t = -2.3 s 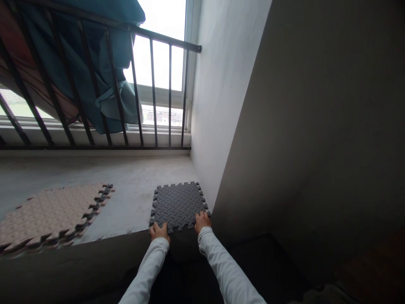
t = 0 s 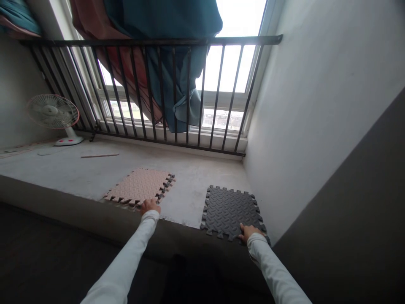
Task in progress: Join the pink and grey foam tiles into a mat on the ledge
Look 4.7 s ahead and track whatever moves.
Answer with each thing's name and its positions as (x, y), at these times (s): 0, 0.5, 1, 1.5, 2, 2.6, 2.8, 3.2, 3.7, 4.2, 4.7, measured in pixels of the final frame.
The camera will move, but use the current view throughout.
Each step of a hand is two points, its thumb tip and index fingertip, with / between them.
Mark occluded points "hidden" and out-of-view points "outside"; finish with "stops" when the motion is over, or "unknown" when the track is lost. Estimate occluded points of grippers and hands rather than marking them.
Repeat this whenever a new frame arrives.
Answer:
pink foam tile: (140, 186) (143, 188) (200, 204) (202, 205) (197, 204) (187, 201) (184, 201) stops
left hand: (158, 206)/(156, 202) (162, 201)/(158, 201) (223, 233)/(218, 229) (229, 248)/(234, 229) (221, 242)/(224, 225) (211, 233)/(212, 220) (208, 233)/(209, 219) (203, 232)/(204, 218) (202, 233)/(205, 220) (202, 231)/(206, 217) (203, 228)/(206, 217)

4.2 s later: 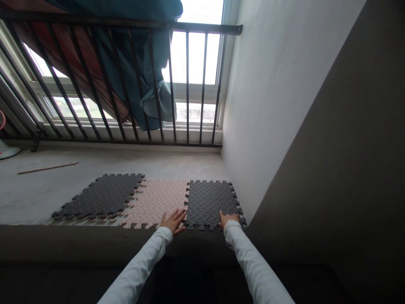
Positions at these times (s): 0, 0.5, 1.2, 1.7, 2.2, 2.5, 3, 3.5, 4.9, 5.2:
left hand: (184, 227)/(187, 213) (184, 224)/(187, 213) (185, 222)/(187, 213) (187, 206)/(187, 200) (190, 203)/(188, 199) (188, 199)/(188, 191) (190, 200)/(190, 194) (192, 193)/(191, 187) (152, 214)/(154, 205) (116, 215)/(115, 214)

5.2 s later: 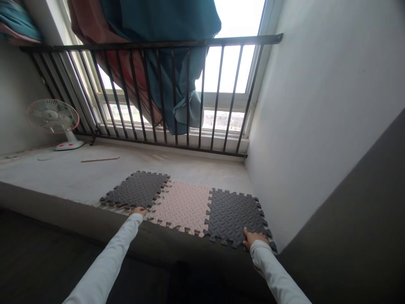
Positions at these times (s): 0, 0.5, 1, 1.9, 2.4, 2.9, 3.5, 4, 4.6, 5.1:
grey foam tile: (137, 189) (138, 190) (196, 184) (227, 191) (228, 184) (231, 180) stops
left hand: (145, 210)/(144, 209) (152, 205)/(149, 205) (207, 201)/(206, 197) (207, 235)/(200, 211) (206, 236)/(200, 212) (206, 237)/(200, 212) (206, 236)/(201, 211) stops
right hand: (246, 243)/(245, 229) (244, 244)/(245, 229) (244, 244)/(245, 229) (232, 233)/(233, 216) (229, 204)/(228, 198) (239, 195)/(234, 190) (240, 192)/(235, 190) (236, 192)/(238, 191) (237, 193)/(237, 193) (236, 196)/(242, 192)

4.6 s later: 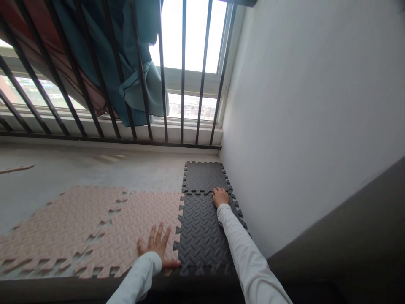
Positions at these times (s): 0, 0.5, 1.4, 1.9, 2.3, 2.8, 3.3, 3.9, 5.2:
pink foam tile: (63, 221) (63, 221) (63, 221) (63, 221) (63, 221) (63, 221) (63, 221) (62, 223) (159, 174)
right hand: (213, 193)/(213, 192) (212, 197)/(218, 190) (193, 196)/(199, 190) (175, 202)/(184, 192) (175, 202)/(183, 193) (193, 214)/(200, 200) (205, 249)/(207, 212) (205, 245)/(207, 213) (200, 244)/(208, 213)

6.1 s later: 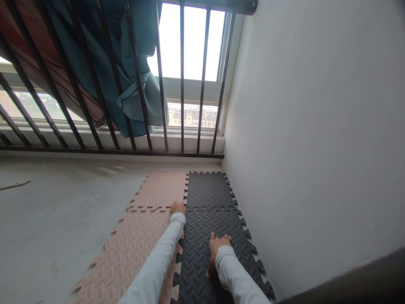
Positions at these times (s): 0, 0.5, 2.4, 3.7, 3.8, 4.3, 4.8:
left hand: (183, 205)/(183, 206) (187, 209)/(184, 206) (159, 229)/(152, 213) (158, 234)/(152, 215) (158, 233)/(152, 215) unknown
right hand: (205, 280)/(211, 233) (208, 283)/(211, 232) (189, 218)/(198, 202) (180, 180)/(187, 175) (179, 184)/(187, 178) (177, 186)/(186, 179) (175, 195)/(183, 187)

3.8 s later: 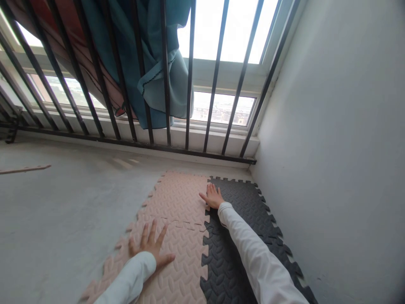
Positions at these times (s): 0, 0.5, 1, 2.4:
right hand: (200, 192)/(209, 185) (199, 194)/(208, 186) (196, 206)/(205, 196) (187, 248)/(197, 227)

